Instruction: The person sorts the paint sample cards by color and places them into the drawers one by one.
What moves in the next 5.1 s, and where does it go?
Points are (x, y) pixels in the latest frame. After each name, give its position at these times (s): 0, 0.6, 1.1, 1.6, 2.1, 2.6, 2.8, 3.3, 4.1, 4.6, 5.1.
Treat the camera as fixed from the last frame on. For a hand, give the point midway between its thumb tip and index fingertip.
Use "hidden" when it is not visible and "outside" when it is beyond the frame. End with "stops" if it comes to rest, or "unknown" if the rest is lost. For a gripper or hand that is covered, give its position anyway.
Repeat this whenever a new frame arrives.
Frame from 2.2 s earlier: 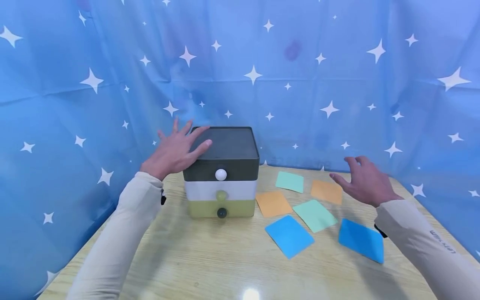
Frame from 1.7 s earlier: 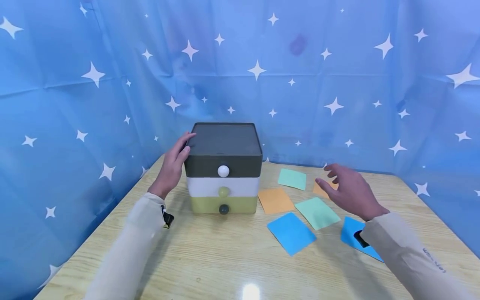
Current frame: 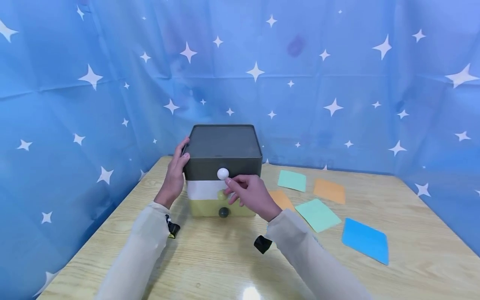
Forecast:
dark gray drawer with white knob: (223, 168) (223, 168) (223, 172) (222, 177) (222, 182) stops
right hand: (230, 184) (223, 179) (224, 183) (223, 197) (224, 204) (226, 214) (227, 215) (230, 219) (290, 230) (293, 238) (291, 238)

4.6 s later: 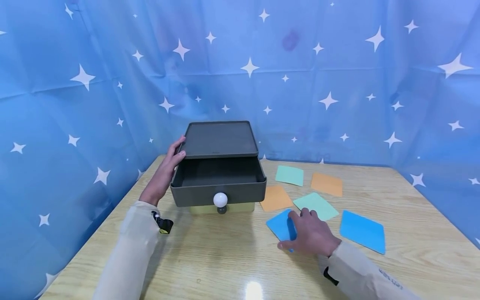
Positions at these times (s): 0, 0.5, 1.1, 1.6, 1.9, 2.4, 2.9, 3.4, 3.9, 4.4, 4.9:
blue paint sample card: (287, 229) (283, 229) (290, 223) (291, 219) (287, 211) (288, 196) (292, 179) (276, 170) (258, 173) (238, 171) (227, 173)
right hand: (290, 232) (288, 232) (297, 231) (297, 225) (294, 217) (295, 201) (300, 184) (285, 175) (268, 180) (246, 177) (235, 178)

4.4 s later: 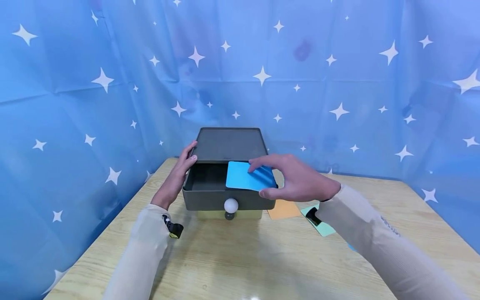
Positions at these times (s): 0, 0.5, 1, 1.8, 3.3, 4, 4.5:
blue paint sample card: (251, 177) (240, 179) (234, 181) stops
right hand: (260, 184) (248, 183) (243, 181) (281, 179) (357, 240) (358, 242) (360, 243)

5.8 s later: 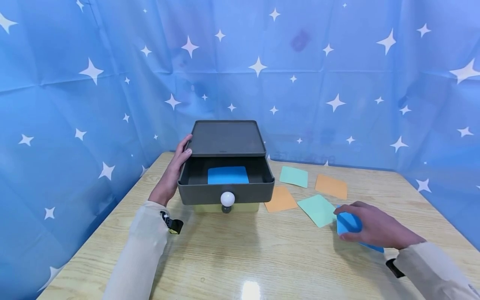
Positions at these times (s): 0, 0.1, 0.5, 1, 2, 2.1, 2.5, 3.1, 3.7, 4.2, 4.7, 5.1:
blue paint sample card: (358, 230) (356, 229) (347, 224) (336, 216) (329, 200) (329, 199) (325, 193) (317, 186) (297, 173) (285, 171) (271, 167) (246, 167)
right hand: (343, 227) (341, 226) (333, 226) (324, 222) (317, 199) (316, 198) (313, 194) (305, 186) (288, 178) (275, 177) (268, 174) (245, 175)

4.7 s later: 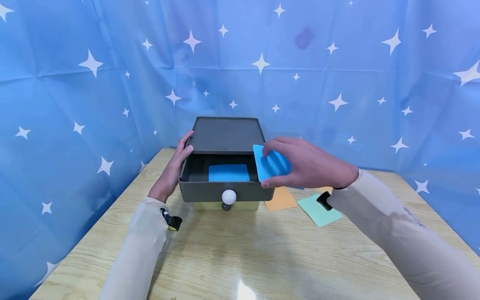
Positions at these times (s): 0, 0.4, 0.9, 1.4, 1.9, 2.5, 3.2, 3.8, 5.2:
dark gray drawer with white knob: (227, 178) (227, 178) (227, 178) (227, 178) (227, 178) (227, 178) (228, 178) (228, 174) (228, 166)
blue paint sample card: (275, 167) (251, 166) (219, 172) (221, 171) (221, 171) (221, 171) (221, 171) (221, 171) hidden
right hand: (270, 173) (247, 174) (235, 175) (239, 176) (240, 176) (232, 208) (230, 201) (230, 192) (233, 174)

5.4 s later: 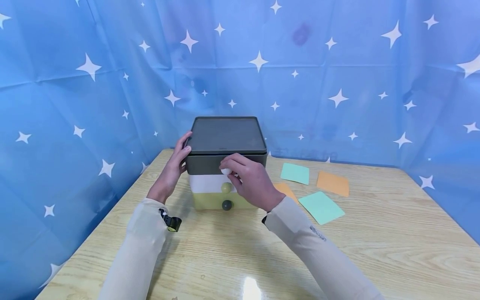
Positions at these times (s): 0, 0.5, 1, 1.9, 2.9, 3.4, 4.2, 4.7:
white drawer with green knob: (227, 184) (227, 184) (227, 184) (227, 185) (227, 201) stops
right hand: (230, 172) (230, 170) (227, 174) (231, 193) (229, 227) (251, 217) (319, 207) (321, 209)

